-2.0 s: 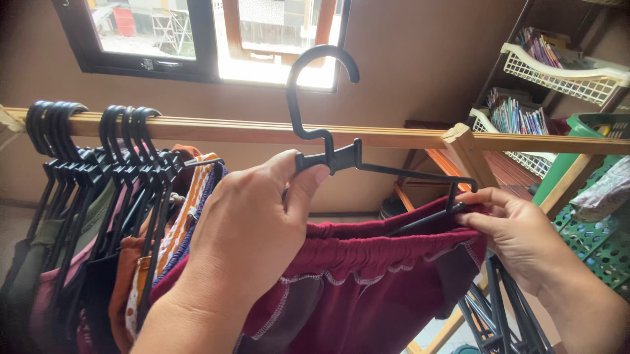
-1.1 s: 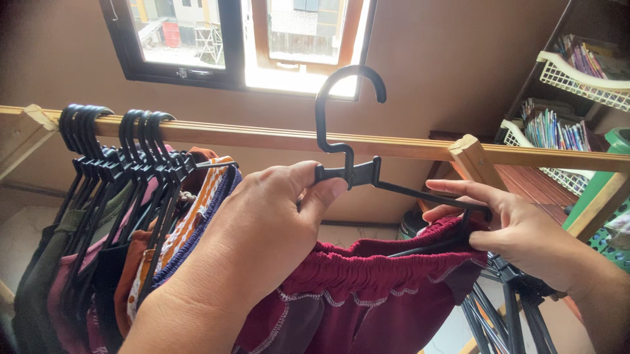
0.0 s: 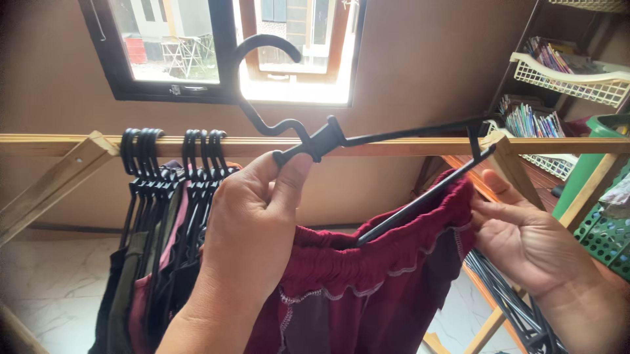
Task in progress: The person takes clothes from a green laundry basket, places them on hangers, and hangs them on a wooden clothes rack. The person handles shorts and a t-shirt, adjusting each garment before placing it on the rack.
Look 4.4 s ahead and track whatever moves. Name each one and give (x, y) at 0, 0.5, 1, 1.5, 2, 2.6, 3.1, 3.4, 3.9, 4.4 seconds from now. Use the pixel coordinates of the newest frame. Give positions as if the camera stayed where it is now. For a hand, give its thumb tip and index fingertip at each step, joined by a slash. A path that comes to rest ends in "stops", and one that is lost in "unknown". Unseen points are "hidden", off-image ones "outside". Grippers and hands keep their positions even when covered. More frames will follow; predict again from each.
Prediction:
black plastic hanger: (315, 146) (324, 182) (392, 188) (370, 140) (402, 138) (371, 141) (354, 138) (383, 165) (398, 178) (358, 142)
maroon shorts: (369, 290) (359, 299) (385, 293) (420, 271) (428, 259) (409, 271) (393, 268) (405, 281) (385, 301) (430, 259)
left hand: (301, 163)/(310, 169) (306, 190)/(293, 211) (368, 193)/(349, 204) (356, 143)/(348, 160) (390, 135)/(370, 164) (346, 144)/(336, 165) (337, 138)/(331, 136) (352, 164)/(355, 163) (370, 171)/(350, 194) (340, 142)/(350, 173)
right hand: (485, 199)/(491, 175) (495, 206)/(489, 187) (489, 215)/(466, 208) (559, 197)/(514, 177) (554, 170)/(525, 171) (525, 164)/(494, 173) (538, 177)/(521, 166) (542, 175)/(523, 187) (474, 248)/(482, 245) (555, 171)/(519, 157)

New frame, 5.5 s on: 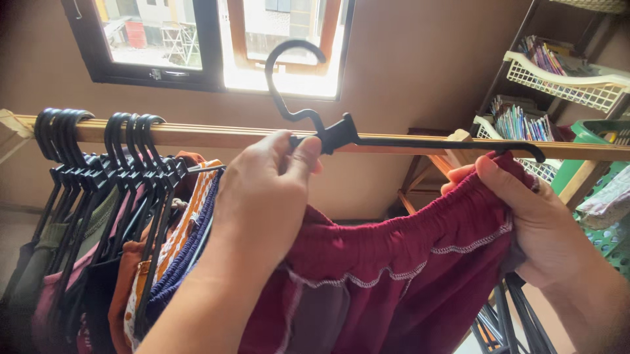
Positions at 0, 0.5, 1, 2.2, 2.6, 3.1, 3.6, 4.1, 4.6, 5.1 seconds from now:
black plastic hanger: (330, 138) (297, 137) (362, 118) (414, 96) (418, 90) (370, 107) (423, 117) (412, 92) (418, 122) (382, 141)
maroon shorts: (384, 280) (367, 277) (375, 277) (402, 276) (404, 276) (407, 274) (390, 268) (363, 281) (374, 276) (363, 295)
left hand: (307, 144)/(302, 169) (279, 198)/(236, 199) (235, 201)/(239, 202) (261, 195)/(253, 188) (254, 187)/(241, 184) (256, 194)/(248, 190) (247, 150)/(244, 138) (198, 142)/(203, 140) (190, 167)/(214, 172) (250, 196)/(245, 203)
right hand: (491, 162)/(459, 177) (492, 173)/(453, 183) (551, 173)/(515, 186) (555, 165)/(519, 181) (562, 162)/(524, 179) (556, 166)/(517, 183) (550, 192)/(504, 203) (566, 188)/(546, 210) (548, 208)/(518, 223) (547, 199)/(512, 214)

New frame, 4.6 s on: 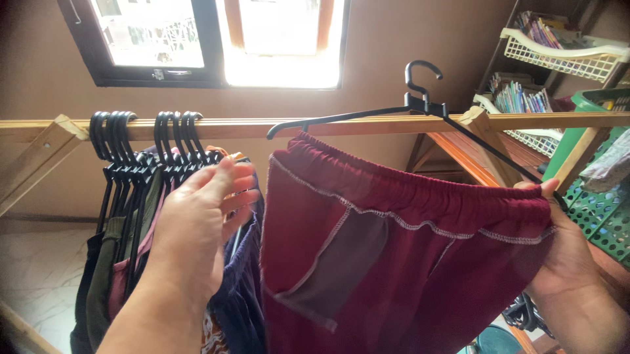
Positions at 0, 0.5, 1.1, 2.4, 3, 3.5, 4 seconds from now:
black plastic hanger: (426, 107) (395, 127) (383, 127) (278, 155) (312, 168) stops
maroon shorts: (394, 256) (389, 270) (384, 255) (317, 293) (330, 300) (335, 302) (301, 263)
left hand: (225, 163)/(244, 167) (277, 187)/(272, 195) (276, 194)/(279, 190) (318, 200)/(313, 231) (342, 196)/(342, 223) (331, 262)/(340, 240) (353, 307)/(343, 261)
right hand: (554, 178)/(527, 194) (553, 169)/(521, 186) (518, 162)/(484, 174) (351, 273)/(319, 231) (350, 303)/(337, 236) (359, 254)/(344, 250) (333, 250)/(344, 256)

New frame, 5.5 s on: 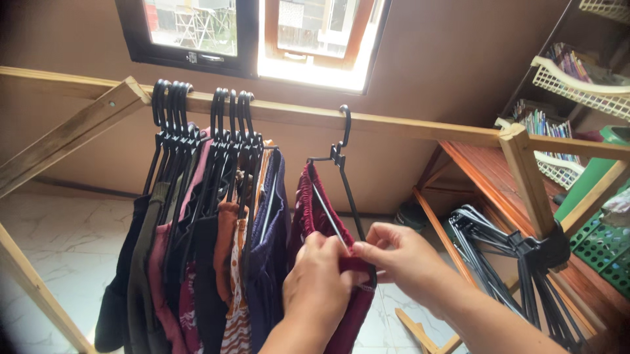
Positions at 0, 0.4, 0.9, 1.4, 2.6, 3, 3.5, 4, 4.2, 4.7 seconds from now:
black plastic hanger: (338, 157) (341, 161) (305, 154) (280, 157) (268, 154) (255, 147) (250, 109) (259, 121) (262, 126) (271, 140)
maroon shorts: (330, 246) (322, 270) (299, 259) (284, 257) (265, 252) (258, 247) (278, 255) (305, 266) stops
bunch of clothes on black hangers: (231, 241) (235, 219) (237, 212) (241, 202) (246, 196) (231, 190) (207, 211) stops
left hand: (362, 275)/(342, 251) (271, 172)/(249, 147) (270, 225)/(237, 173) (260, 202)/(246, 172) (267, 188)/(264, 146) (258, 184)/(239, 142) (292, 169)/(290, 116) (296, 165)/(315, 101) (311, 160)/(303, 99) (438, 225)/(447, 195)
right hand: (352, 243)/(362, 257) (347, 203)/(373, 176) (301, 219)/(321, 166) (275, 220)/(293, 154) (257, 204)/(254, 194) (258, 188)/(255, 186) (295, 201)/(284, 199) (337, 335)/(316, 315) (365, 306)/(344, 291) (515, 210)/(488, 202)

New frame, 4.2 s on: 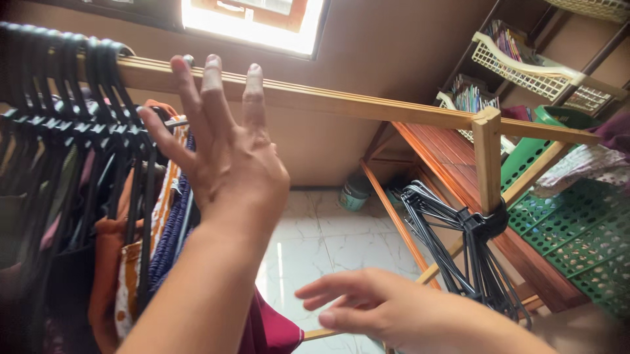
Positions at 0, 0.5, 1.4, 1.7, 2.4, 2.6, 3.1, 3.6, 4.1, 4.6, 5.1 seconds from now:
black plastic hanger: (210, 104) (254, 130) stops
plum t-shirt with white print: (615, 131) (615, 131) (615, 131) outside outside outside (627, 215) (600, 165) (623, 134) (572, 70) (578, 197)
left hand: (261, 148)/(248, 68) (408, 226)/(419, 192) outside outside outside outside outside outside outside outside outside
right hand: (328, 321)/(302, 300) (484, 207)/(455, 197) outside outside outside outside outside outside outside outside outside

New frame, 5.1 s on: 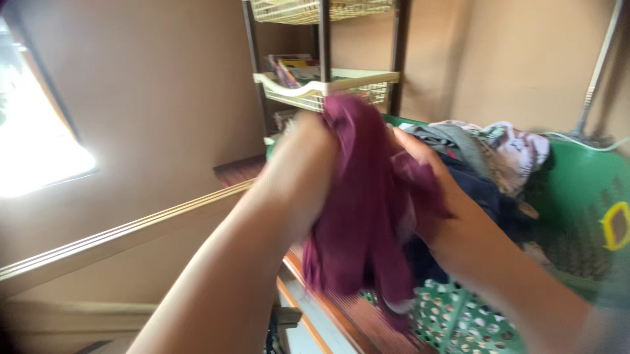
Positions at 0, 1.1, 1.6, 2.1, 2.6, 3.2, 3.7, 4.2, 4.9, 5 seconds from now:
plum t-shirt with white print: (359, 206) outside outside outside outside outside outside outside outside outside
left hand: (317, 148)/(330, 144) outside outside outside outside outside outside outside outside outside
right hand: (414, 184)/(394, 150) (399, 219)/(396, 192) (213, 269)/(220, 239) unknown

